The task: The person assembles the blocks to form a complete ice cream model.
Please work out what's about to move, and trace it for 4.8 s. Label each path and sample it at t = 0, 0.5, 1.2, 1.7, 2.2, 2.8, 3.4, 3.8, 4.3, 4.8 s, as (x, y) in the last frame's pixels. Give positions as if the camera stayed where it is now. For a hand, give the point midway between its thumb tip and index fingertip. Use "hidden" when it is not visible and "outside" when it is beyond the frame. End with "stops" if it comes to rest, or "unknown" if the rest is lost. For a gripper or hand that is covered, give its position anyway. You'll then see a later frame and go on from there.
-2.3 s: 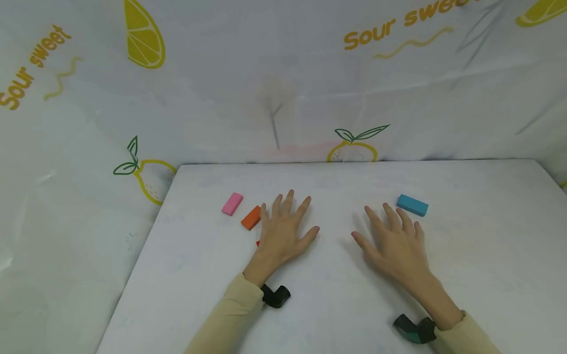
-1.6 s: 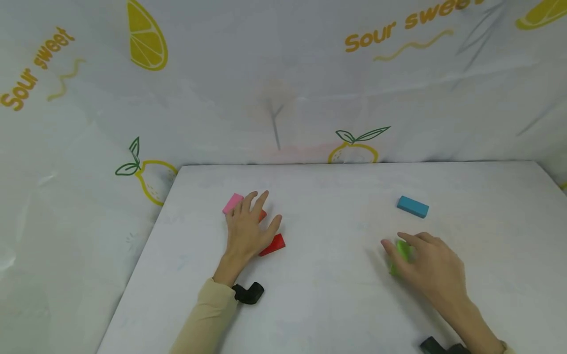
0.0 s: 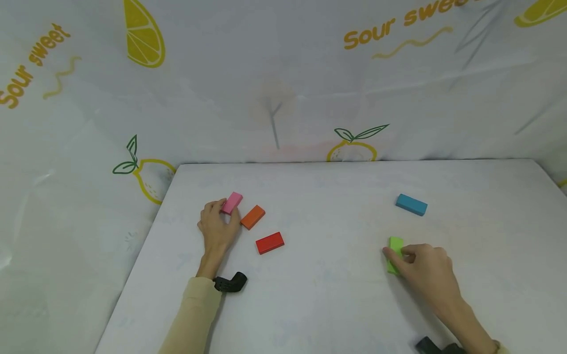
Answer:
pink block: (232, 204) (233, 203) (240, 199) (254, 197) (269, 195) (275, 196) (282, 198) (290, 202) (299, 208) (310, 216)
lime green block: (395, 255) (385, 256) (369, 258) (357, 260) (350, 262) (349, 262) (340, 261) (336, 260) (333, 260) (329, 262)
left hand: (237, 205) (237, 205) (243, 201) (258, 197) (274, 195) (280, 196) (287, 199) (294, 202) (304, 209) (316, 217)
right hand: (403, 264) (395, 264) (378, 267) (362, 268) (355, 266) (354, 264) (345, 265) (341, 263) (338, 262) (334, 263)

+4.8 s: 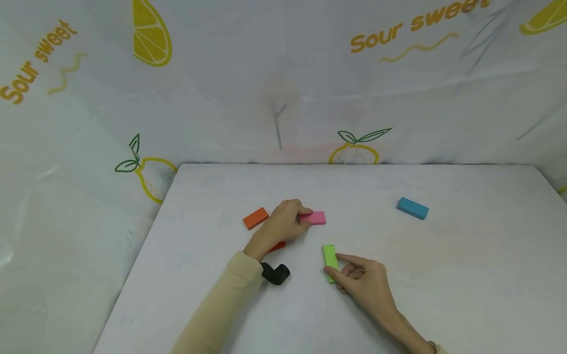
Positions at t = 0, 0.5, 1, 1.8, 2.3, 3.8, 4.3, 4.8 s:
pink block: (313, 217) (321, 225) (322, 227) (327, 233) stops
left hand: (318, 219) (325, 227) (327, 228) (332, 233) (331, 236) (329, 237) stops

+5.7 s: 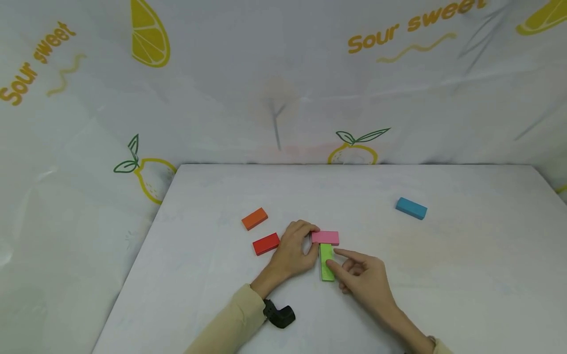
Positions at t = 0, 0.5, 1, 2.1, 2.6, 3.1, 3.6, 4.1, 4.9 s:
blue block: (411, 207) (411, 207) (411, 207) (411, 207) (411, 207) (411, 207) (410, 207) (408, 207) (399, 211)
right hand: (336, 260) (346, 251) (372, 236) (401, 219) (419, 212) (424, 208) (423, 210) (420, 211) (410, 213)

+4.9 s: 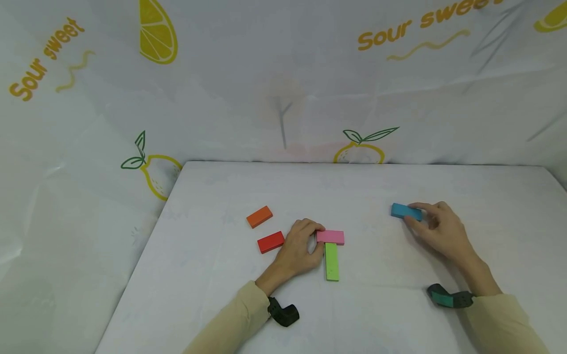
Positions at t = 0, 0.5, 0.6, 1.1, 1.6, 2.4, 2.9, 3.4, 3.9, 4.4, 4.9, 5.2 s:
blue block: (407, 211) (394, 216) (391, 217) (375, 221) (362, 223) (354, 225) (350, 226) (345, 225) (344, 226) (339, 225) stops
right hand: (417, 214) (404, 219) (401, 220) (383, 224) (370, 226) (362, 228) (358, 230) (353, 229) (363, 228) (357, 229) stops

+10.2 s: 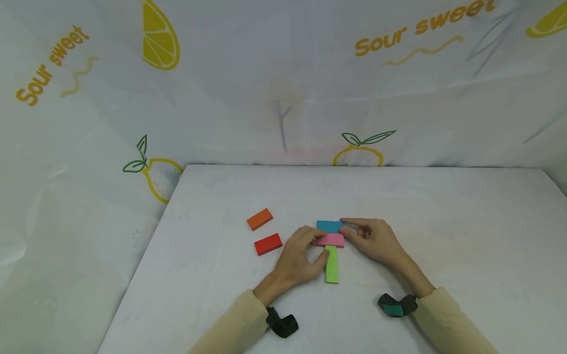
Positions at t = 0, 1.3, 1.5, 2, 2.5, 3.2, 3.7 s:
red block: (268, 244) (268, 244) (268, 244) (269, 243) (274, 240) (281, 236) (290, 231)
left hand: (334, 246) (267, 248) (268, 248) (270, 249) (275, 246) (283, 241) (291, 236)

